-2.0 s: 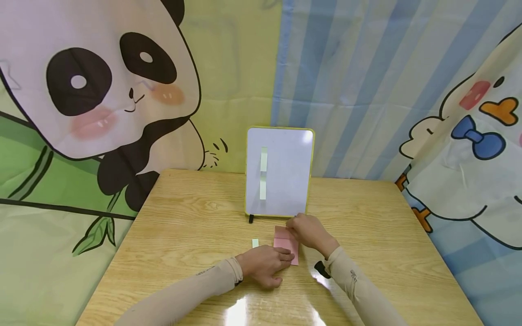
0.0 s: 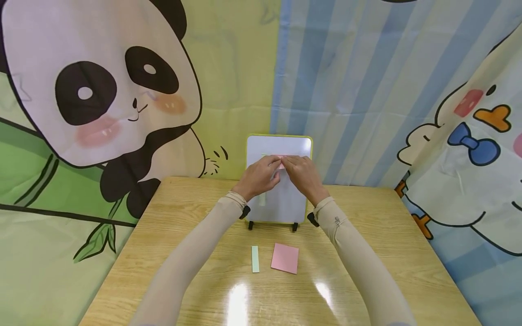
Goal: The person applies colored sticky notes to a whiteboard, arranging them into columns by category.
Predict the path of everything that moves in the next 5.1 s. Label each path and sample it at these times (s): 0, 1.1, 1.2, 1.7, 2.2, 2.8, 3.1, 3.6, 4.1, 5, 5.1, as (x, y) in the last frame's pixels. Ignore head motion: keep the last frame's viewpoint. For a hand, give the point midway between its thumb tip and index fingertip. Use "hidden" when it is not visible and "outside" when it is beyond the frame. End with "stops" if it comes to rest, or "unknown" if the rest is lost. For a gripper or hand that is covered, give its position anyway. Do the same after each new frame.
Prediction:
right hand: (281, 162) (281, 162) (281, 162) (281, 164) (282, 164) (280, 175) (280, 179) (280, 168) (284, 165) stops

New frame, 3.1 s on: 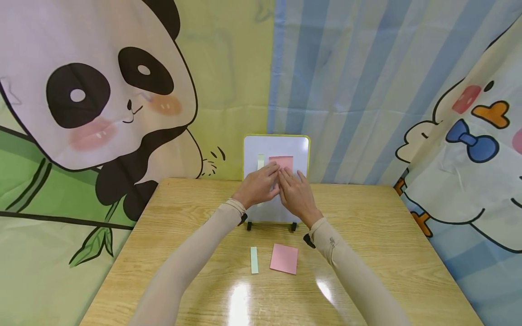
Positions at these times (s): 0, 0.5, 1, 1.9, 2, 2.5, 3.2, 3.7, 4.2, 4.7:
left hand: (277, 177) (278, 170) (275, 168) (277, 168) (275, 169) (269, 168) (272, 207) (273, 260) (271, 270) (276, 259)
right hand: (277, 179) (277, 168) (281, 165) (279, 165) (282, 165) (288, 165) (283, 206) (277, 254) (279, 264) (280, 261)

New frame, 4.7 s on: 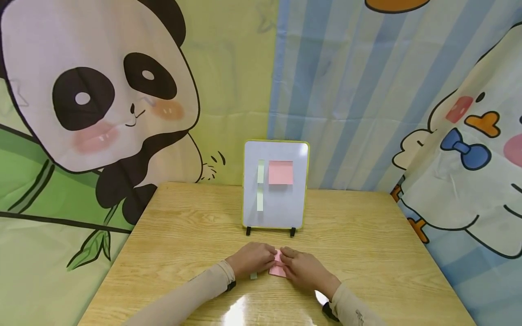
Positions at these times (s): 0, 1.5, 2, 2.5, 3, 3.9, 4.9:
pink square sticky note: (279, 260) (280, 254) (282, 253) (282, 249) (283, 224) (280, 205) (281, 199)
left hand: (275, 263) (287, 287) (286, 288) (285, 288) (286, 288) (279, 206) (278, 205)
right hand: (279, 265) (282, 260) (285, 253) (285, 246) (285, 230) (281, 205) (281, 198)

